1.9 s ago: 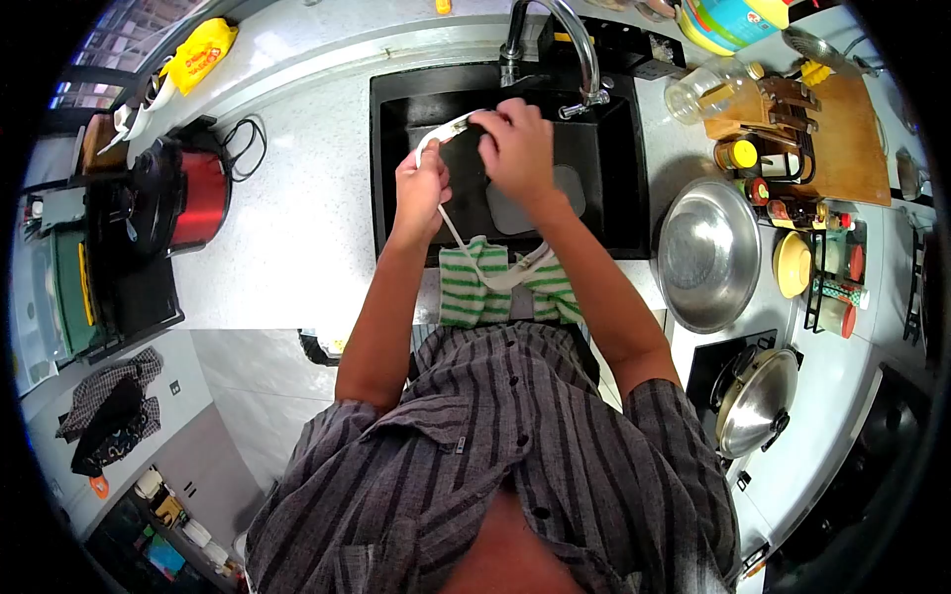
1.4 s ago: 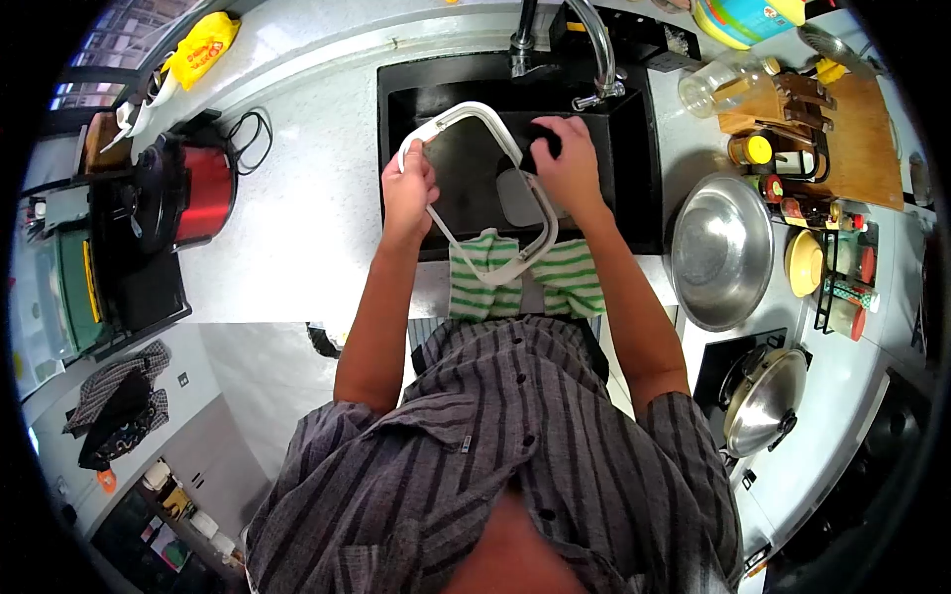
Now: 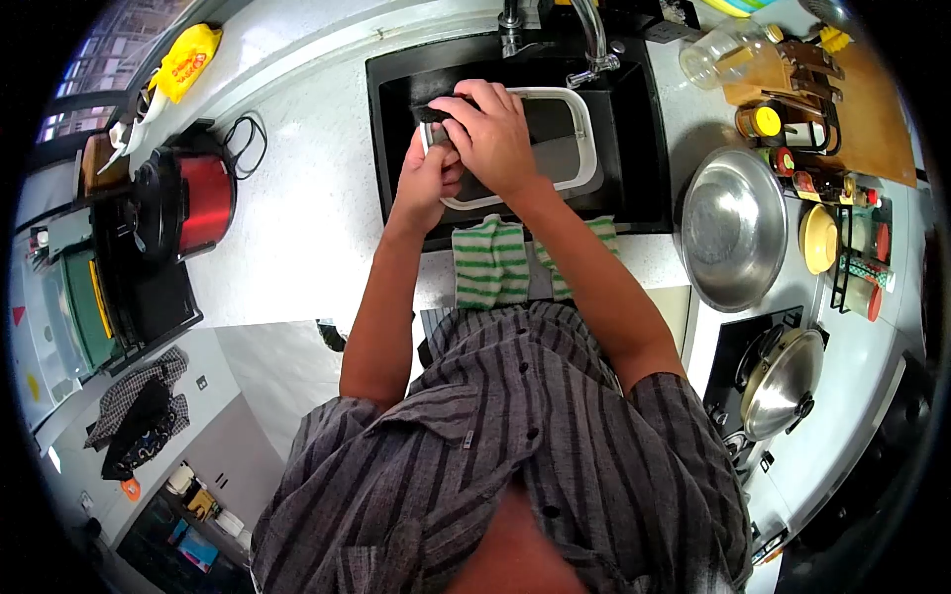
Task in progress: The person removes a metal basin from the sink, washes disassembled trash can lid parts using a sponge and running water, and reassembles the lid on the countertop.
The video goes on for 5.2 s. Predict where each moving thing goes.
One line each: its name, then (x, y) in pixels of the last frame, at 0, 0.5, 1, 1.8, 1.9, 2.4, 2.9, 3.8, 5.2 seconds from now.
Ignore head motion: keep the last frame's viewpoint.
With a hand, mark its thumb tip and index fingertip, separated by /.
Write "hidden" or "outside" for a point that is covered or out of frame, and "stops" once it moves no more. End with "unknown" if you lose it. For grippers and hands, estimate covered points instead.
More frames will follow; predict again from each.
white rectangular trash can lid frame: (508, 146) (483, 140) (487, 134) (471, 116) (479, 127) (458, 127) (454, 134) (468, 128) (489, 136)
black scouring sponge: (432, 113) (526, 120) (507, 121) (504, 174) (520, 185) (595, 147) (541, 173) (543, 162) (423, 118)
left hand: (448, 142)/(446, 131) (423, 142)/(423, 107) (415, 145)/(416, 114) (378, 140)/(393, 122) (389, 139)/(404, 119) (378, 140)/(387, 119) (376, 146)/(381, 130) (397, 136)/(404, 112) (383, 130)/(417, 113)
right hand: (449, 124)/(444, 105) (529, 117)/(521, 103) (505, 105)/(494, 94) (501, 155)/(482, 135) (522, 165)/(498, 147) (594, 147)/(588, 121) (539, 169)/(539, 153) (554, 170)/(543, 148) (436, 114)/(437, 105)

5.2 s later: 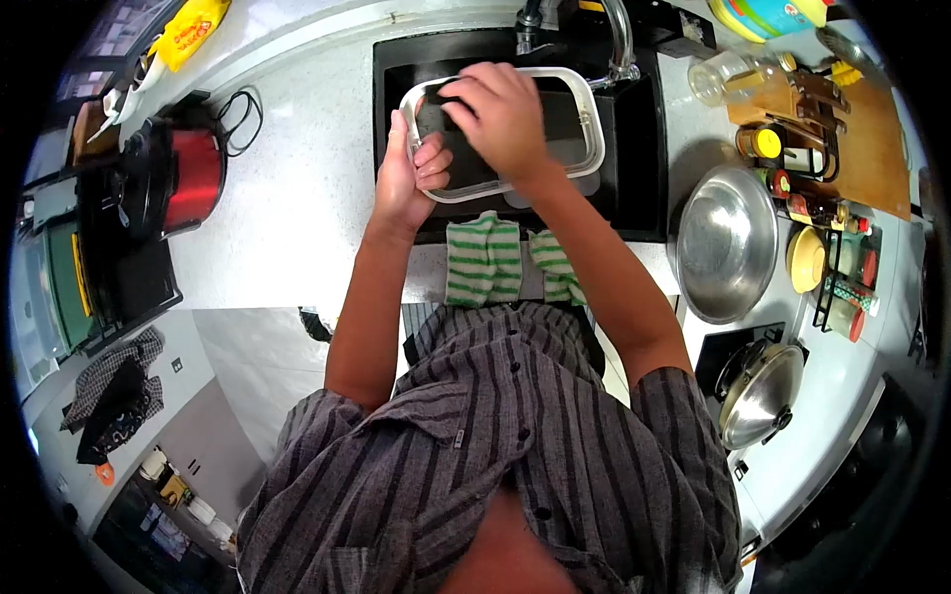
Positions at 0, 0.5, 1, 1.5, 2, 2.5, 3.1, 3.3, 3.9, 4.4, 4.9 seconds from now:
white rectangular trash can lid frame: (502, 132) (497, 138) (496, 142) (506, 149) (520, 182) (516, 176) (459, 165) (469, 167) (484, 196) (511, 192) (523, 181)
black scouring sponge: (438, 107) (546, 96) (556, 91) (445, 124) hidden hidden (544, 125) (543, 132) (529, 95) (475, 125) (475, 117)
left hand: (394, 114)/(431, 101) (379, 131)/(412, 107) (383, 136)/(419, 115) (401, 123)/(442, 118) (422, 141)/(452, 160) (408, 131)/(447, 152) (363, 162)/(381, 135) (383, 169)/(403, 146) (443, 155)/(439, 112) (470, 153)/(464, 107) (478, 141)/(469, 97)
right hand: (452, 104)/(455, 95) (543, 92)/(546, 84) (552, 85)/(564, 84) (449, 111)/(452, 103) (450, 166)/(447, 167) (442, 161)/(441, 159) (556, 109)/(558, 98) (539, 117)/(542, 110) (527, 91)/(534, 81) (491, 113)/(498, 103) (485, 105)/(487, 96)

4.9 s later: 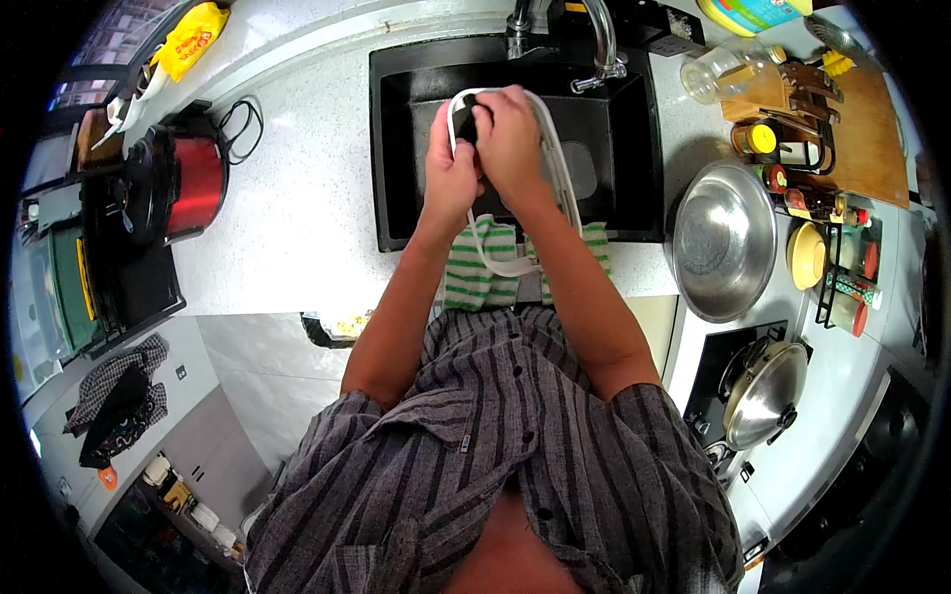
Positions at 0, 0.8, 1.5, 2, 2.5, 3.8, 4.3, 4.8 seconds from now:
white rectangular trash can lid frame: (514, 181) (502, 163) (490, 176) (529, 166) (549, 179) (540, 158) (535, 151) (620, 118)
black scouring sponge: (465, 120) (454, 114) (560, 124) (555, 76) (544, 119) (590, 104) (593, 102) (700, 105)
left hand: (469, 143)/(459, 101) (452, 142)/(436, 100) (451, 147)/(445, 114) (493, 139)/(492, 116) (517, 145)/(517, 124) (546, 107)/(545, 110) (546, 106)/(535, 110) (569, 102)/(565, 101)
right hand: (475, 108)/(477, 100) (478, 111)/(480, 100) (553, 111)/(550, 105) (552, 75)/(538, 54) (546, 96)/(535, 98) (576, 109)/(582, 106) (576, 101)/(582, 104) (683, 94)/(685, 93)

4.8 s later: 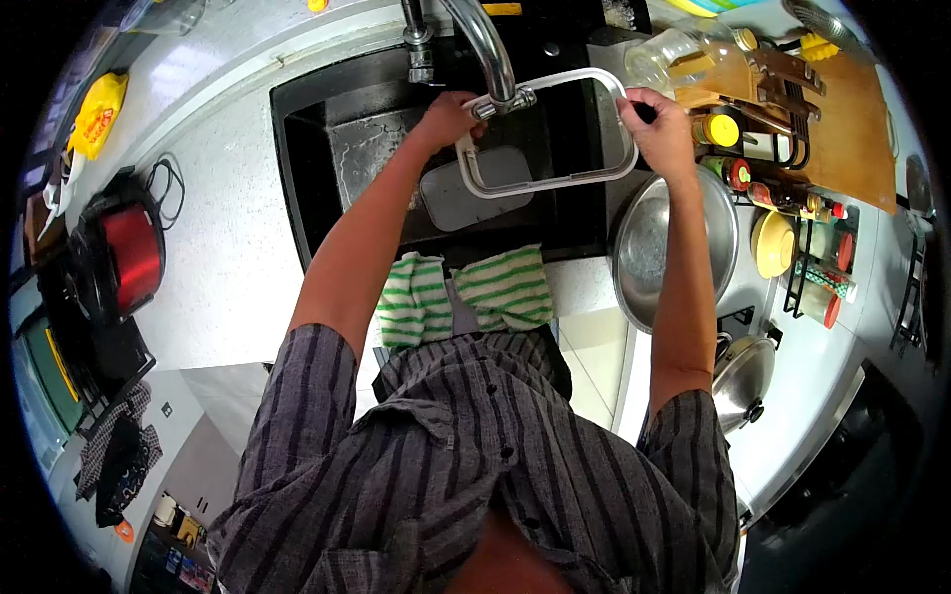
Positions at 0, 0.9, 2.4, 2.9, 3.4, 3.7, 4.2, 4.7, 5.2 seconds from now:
white rectangular trash can lid frame: (547, 132) (450, 149) (483, 118) (422, 139) (337, 190) (301, 191) (281, 214) stops
gray flat lid panel: (477, 187) (477, 187) (477, 187) (477, 187) (477, 187) (477, 187) (476, 189) (466, 191) (452, 194)
black scouring sponge: (643, 111) (526, 112) (547, 84) (484, 90) (472, 112) (506, 180) hidden hidden hidden
left hand: (488, 115)/(486, 113) (397, 220)/(395, 202) (430, 167)/(429, 151) (392, 175)/(373, 172) (268, 237)/(293, 241) (243, 253)/(266, 244) (218, 267)/(215, 263) (431, 200)/(405, 197) (400, 195)/(393, 185)
right hand: (621, 101)/(625, 97) (509, 111)/(506, 88) (527, 85)/(525, 77) (464, 105)/(453, 98) (437, 89)/(428, 87) (475, 155)/(479, 157) (495, 184)/(540, 165) (515, 185)/(529, 181) (504, 194)/(512, 191)

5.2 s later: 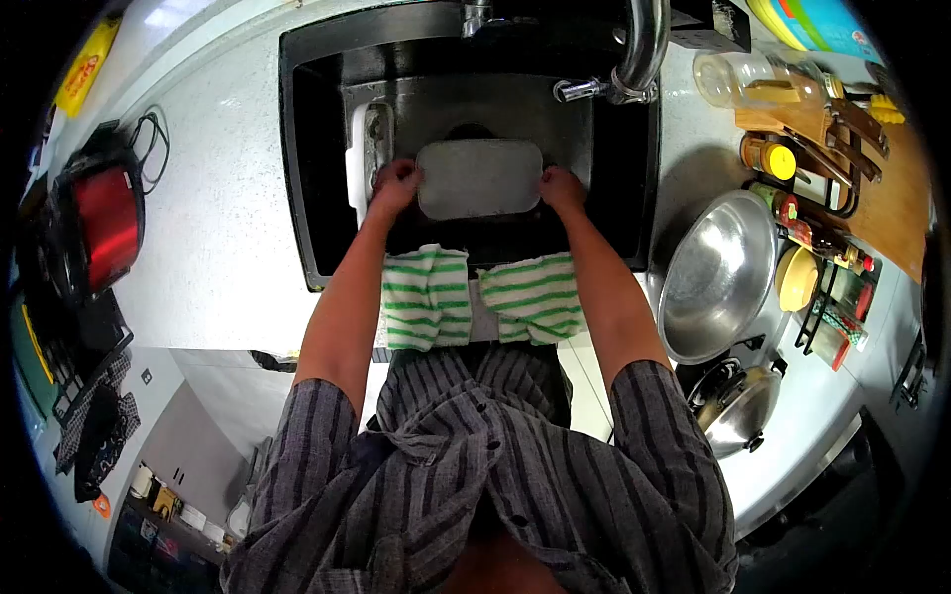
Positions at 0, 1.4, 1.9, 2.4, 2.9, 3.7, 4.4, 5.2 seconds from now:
white rectangular trash can lid frame: (370, 163) (237, 217) (236, 205) stops
gray flat lid panel: (478, 178) (512, 184) (497, 203) (441, 148) (501, 148) (515, 136) (493, 120) (508, 141)
black scouring sponge: hidden hidden hidden (577, 108) (533, 131) (501, 93) (556, 130) (550, 135)
left hand: (420, 172)/(411, 160) (197, 227)/(190, 224) (301, 222)/(319, 214) (377, 160)/(385, 152) (460, 124)/(467, 126) (471, 112)/(484, 123) (439, 118)/(451, 117) (448, 180)/(424, 133)
right hand: (536, 186)/(544, 183) (600, 180)/(607, 182) (590, 180)/(593, 181) (579, 95)/(575, 60) (514, 89)/(528, 68) (499, 89)/(494, 65) (555, 131)/(558, 104) (539, 128)/(529, 134)

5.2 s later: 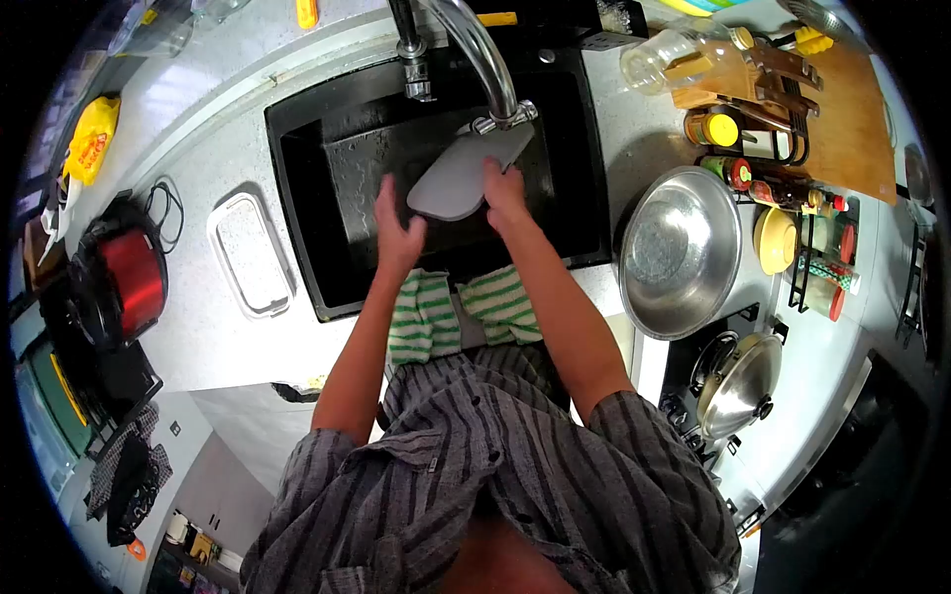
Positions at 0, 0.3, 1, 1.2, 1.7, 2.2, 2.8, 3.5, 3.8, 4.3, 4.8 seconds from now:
gray flat lid panel: (465, 171) (453, 176) (486, 167) (483, 170) (450, 151) (461, 167) (495, 146) (514, 136) (492, 146) (473, 144) (493, 171)
black scouring sponge: (494, 160) (491, 163) (431, 155) (436, 188) (454, 188) (452, 97) (518, 134) (512, 141) (449, 147) (487, 143) hidden
left hand: (418, 213)/(391, 178) (432, 198)/(424, 177) (418, 164)/(438, 170) (407, 164)/(437, 169) (398, 153)/(402, 169) (415, 149)/(424, 164) (460, 121)/(461, 129) (469, 108)/(469, 124) (440, 109)/(436, 123) (425, 125)/(425, 142) (446, 152)/(449, 166)
right hand: (486, 155)/(482, 161) (504, 127)/(491, 144) (423, 160)/(419, 149) (428, 192)/(423, 174) (461, 187)/(451, 178) (422, 101)/(429, 93) (502, 79)/(510, 78) (482, 99)/(493, 83) (442, 139)/(440, 117) (488, 150)/(489, 124) (480, 112)/(484, 94)

